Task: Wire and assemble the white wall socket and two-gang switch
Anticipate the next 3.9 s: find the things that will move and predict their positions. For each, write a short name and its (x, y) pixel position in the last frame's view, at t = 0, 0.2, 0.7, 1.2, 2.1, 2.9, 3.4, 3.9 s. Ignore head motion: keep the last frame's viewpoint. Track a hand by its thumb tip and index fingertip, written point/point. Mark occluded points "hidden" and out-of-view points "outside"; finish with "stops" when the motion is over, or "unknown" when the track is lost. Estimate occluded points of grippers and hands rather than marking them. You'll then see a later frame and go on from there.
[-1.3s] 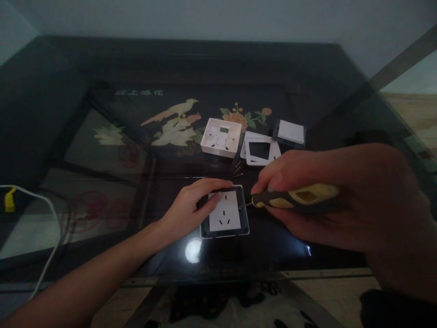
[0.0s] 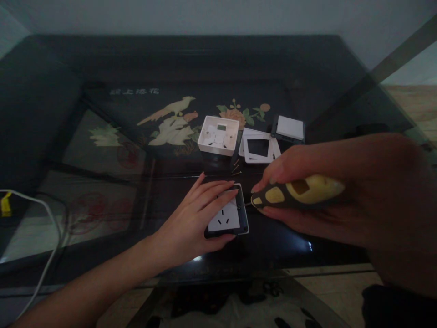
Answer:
left hand: (229, 230)/(238, 194) (230, 231)/(237, 199) (232, 234)/(235, 207) (225, 238)/(228, 191) (215, 228)/(226, 191) (217, 232)/(226, 192) stops
right hand: (262, 203)/(259, 196) (265, 201)/(256, 193) (265, 202)/(264, 191) (261, 207)/(255, 195) (264, 206)/(262, 189) (261, 200)/(243, 179) unknown

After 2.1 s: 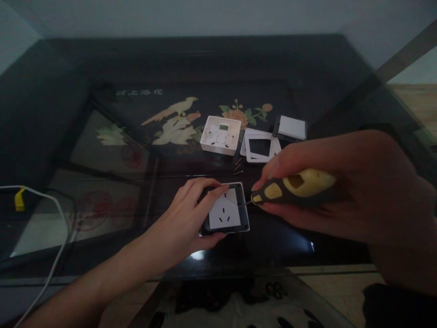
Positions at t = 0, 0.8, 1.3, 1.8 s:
right hand: (263, 202)/(261, 185) (261, 196)/(244, 176) unknown

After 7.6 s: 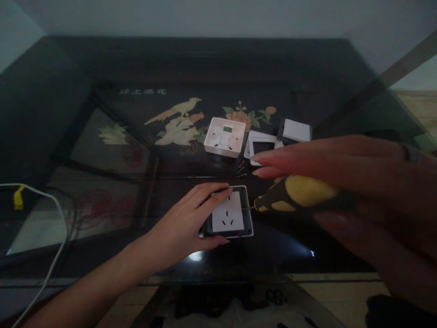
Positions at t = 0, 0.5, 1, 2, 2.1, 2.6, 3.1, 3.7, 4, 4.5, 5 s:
yellow and black screwdriver: hidden hidden hidden hidden hidden hidden hidden (293, 202) (292, 203) (331, 137) (282, 178)
left hand: (222, 233)/(234, 194) (222, 234)/(233, 194) (223, 235)/(233, 193) (222, 234)/(232, 195) (222, 234)/(232, 195) (224, 235)/(234, 195) (223, 235)/(235, 194) (223, 234)/(236, 194) (223, 234)/(235, 196) (220, 235)/(235, 192) (220, 201)/(229, 180)

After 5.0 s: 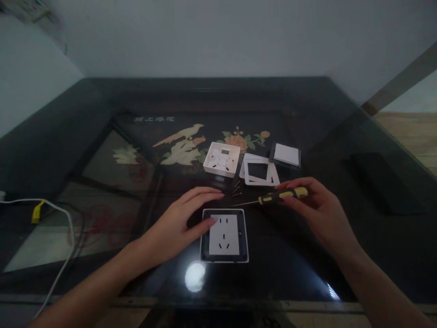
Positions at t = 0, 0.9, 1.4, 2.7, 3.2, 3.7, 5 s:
yellow and black screwdriver: (273, 198) (260, 208) (250, 207) stops
small metal screw: hidden hidden (206, 211) (206, 221) (207, 221) (206, 222) hidden
left hand: (215, 218)/(224, 198) (237, 190)/(237, 190) (204, 216)/(207, 211) (207, 228)/(203, 223) (208, 226)/(203, 223) (207, 227)/(203, 223) (207, 235)/(210, 235)
right hand: (282, 196)/(287, 189) (265, 209)/(260, 206) (257, 215)/(253, 206) (213, 261)/(208, 222) (213, 262)/(207, 225) (212, 263)/(207, 227) (209, 267)/(208, 221)

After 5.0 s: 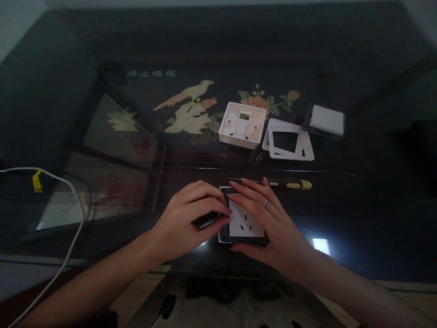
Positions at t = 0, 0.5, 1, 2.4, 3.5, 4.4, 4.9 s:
yellow and black screwdriver: (279, 184) (279, 184) (279, 184) (279, 184) (299, 185) (149, 186) (141, 201)
left hand: (228, 214)/(231, 215) (228, 213)/(228, 216) (229, 214)/(229, 217) (222, 207)/(225, 208) (294, 195)/(303, 181) (134, 171)/(99, 136) (159, 203)/(47, 185)

